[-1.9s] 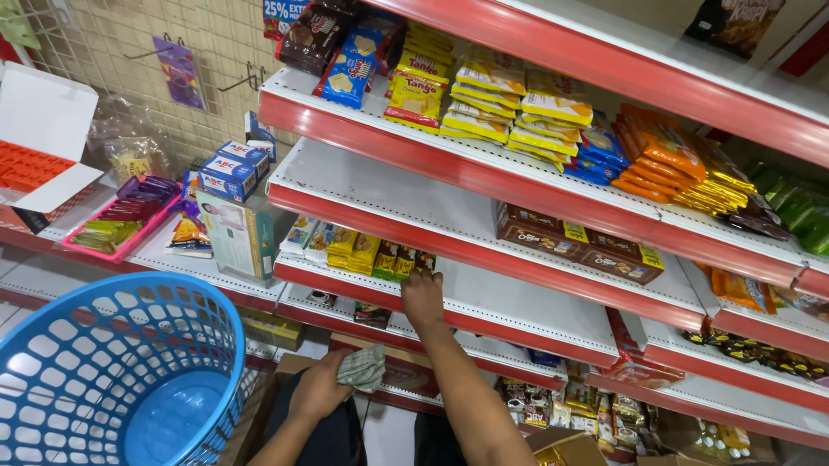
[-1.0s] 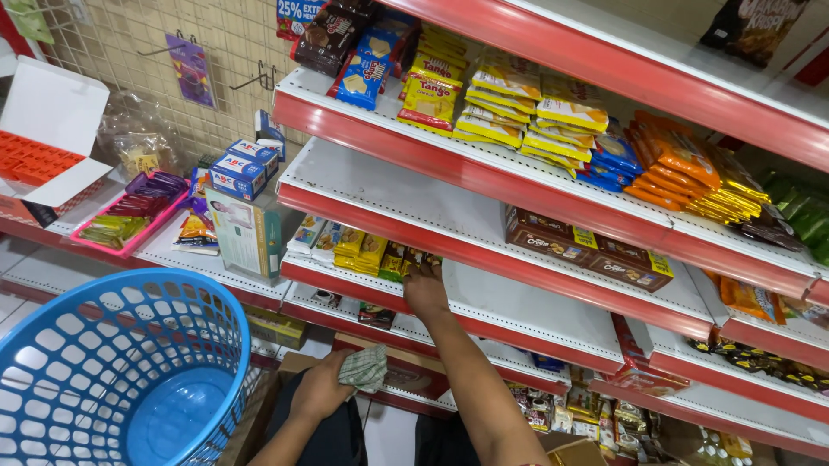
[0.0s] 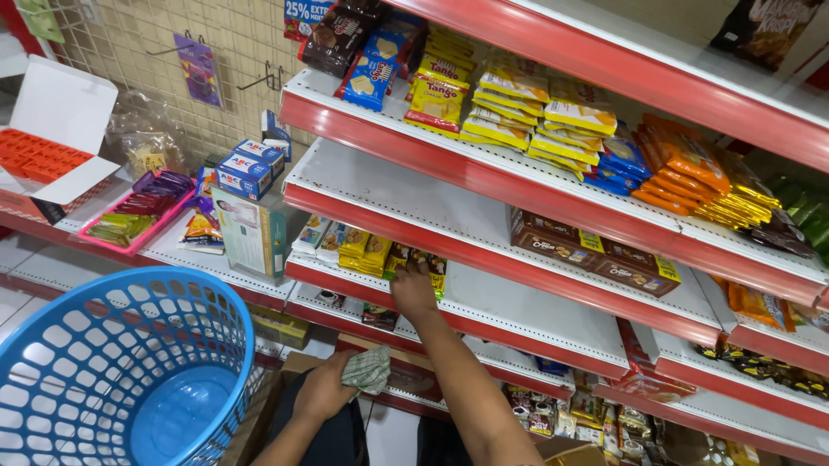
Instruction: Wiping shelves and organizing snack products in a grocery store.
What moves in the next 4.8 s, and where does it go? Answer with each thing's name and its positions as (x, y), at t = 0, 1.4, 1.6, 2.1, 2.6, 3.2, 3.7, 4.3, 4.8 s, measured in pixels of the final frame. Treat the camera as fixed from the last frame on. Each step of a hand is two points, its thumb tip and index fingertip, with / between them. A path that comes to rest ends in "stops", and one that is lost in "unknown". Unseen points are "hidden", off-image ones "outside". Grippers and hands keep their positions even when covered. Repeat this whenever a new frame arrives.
green checked cloth: (368, 370) (366, 370) (366, 369) (364, 368) (365, 368) (364, 367) (364, 365) (368, 371) (484, 422)
left hand: (357, 387)/(353, 352) (355, 387)/(352, 351) (355, 384)/(353, 349) (355, 386)/(352, 350) (356, 383)/(352, 350) (353, 384)/(352, 349) (355, 381)/(354, 348) (358, 385)/(352, 347) outside/(459, 428)
right hand: (398, 288)/(399, 288) (397, 282)/(399, 281) (395, 284)/(399, 277) (393, 287)/(396, 282) (393, 280)/(402, 259) (391, 287)/(396, 273) (390, 287)/(395, 271) (389, 377)/(398, 366) (468, 432)/(461, 419)

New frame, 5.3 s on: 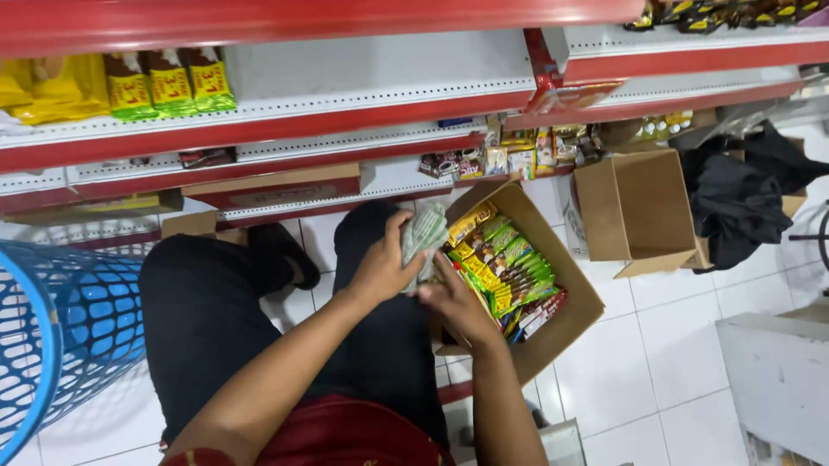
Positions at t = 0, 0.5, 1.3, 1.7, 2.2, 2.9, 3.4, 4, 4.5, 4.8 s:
green checked cloth: (424, 238) (437, 224) (373, 265) (262, 303) (297, 277) (311, 262) (206, 316) (263, 283) (190, 383) (201, 427)
green and yellow biscuit packet: hidden hidden (427, 245) (239, 334) (243, 345) (237, 322) (234, 317) (210, 335) (193, 363) (198, 410)
left hand: (427, 253)/(410, 212) (439, 240)/(423, 208) (379, 269)/(382, 250) (244, 322)/(264, 296) (237, 338)/(243, 277) (224, 301)/(230, 257) (177, 287)/(250, 261) (174, 299)/(177, 265) (110, 327)/(212, 297) (169, 375)/(241, 363)
right hand: (420, 292)/(429, 254) (509, 274)/(531, 273) (427, 268)/(432, 252) (288, 344)/(283, 318) (302, 303)/(293, 285) (316, 270)/(311, 249) (243, 330)/(205, 312) (275, 293)/(254, 269) (230, 400)/(183, 388) (245, 433)/(209, 426)

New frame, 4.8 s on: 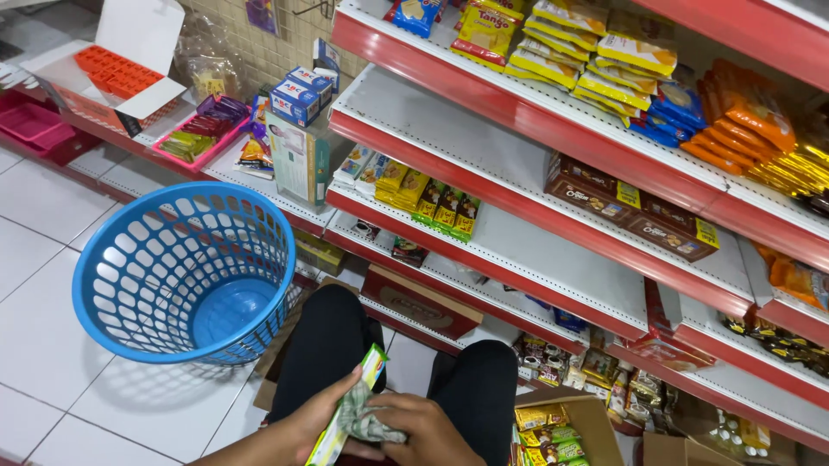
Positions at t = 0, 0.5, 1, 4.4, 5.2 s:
green checked cloth: (364, 416) (378, 409) (434, 399) (480, 347) (555, 389)
green and yellow biscuit packet: (347, 408) (357, 387) (400, 339) hidden hidden
left hand: (354, 367)/(388, 394) (358, 353)/(377, 353) (399, 305)/(417, 308) (411, 222)/(406, 225) (538, 396)/(549, 373)
right hand: (386, 443)/(371, 418) (394, 440)/(381, 406) (448, 414)/(433, 389) (484, 357)/(487, 336) (575, 442)/(576, 434)

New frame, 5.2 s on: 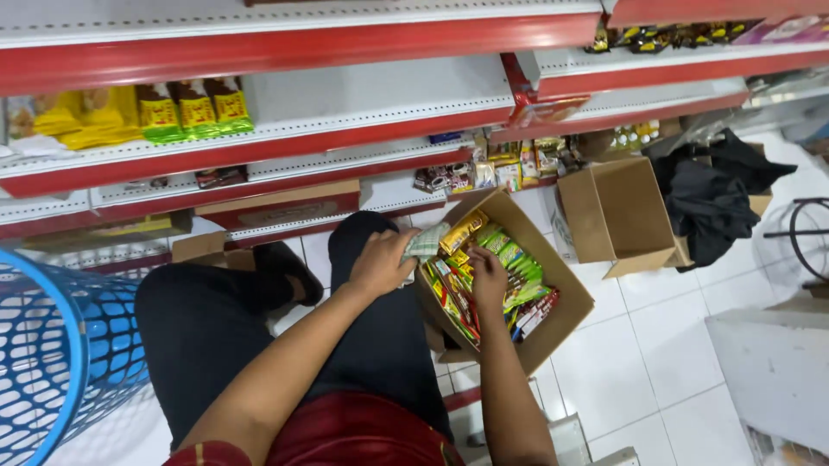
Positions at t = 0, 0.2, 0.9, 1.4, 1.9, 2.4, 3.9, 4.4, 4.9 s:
green checked cloth: (425, 243) (441, 226) (402, 212) (183, 262) (112, 318) outside outside outside outside
green and yellow biscuit packet: hidden hidden (501, 270) (278, 264) (240, 280) (260, 276) (244, 266) (228, 242) (232, 117)
left hand: (414, 259)/(414, 228) (415, 260)/(418, 229) (399, 252)/(413, 241) (294, 270)/(307, 248) (253, 301)/(222, 236) (230, 269)/(265, 239) (231, 247)/(254, 228) (201, 241)/(242, 224) (201, 266)/(169, 237)
right hand: (474, 262)/(473, 252) (494, 283)/(509, 292) (497, 278)/(490, 289) (308, 298)/(313, 264) (305, 276)/(306, 253) (276, 286)/(257, 262) (308, 293)/(314, 288) (244, 277)/(238, 260) (236, 138)/(249, 130)

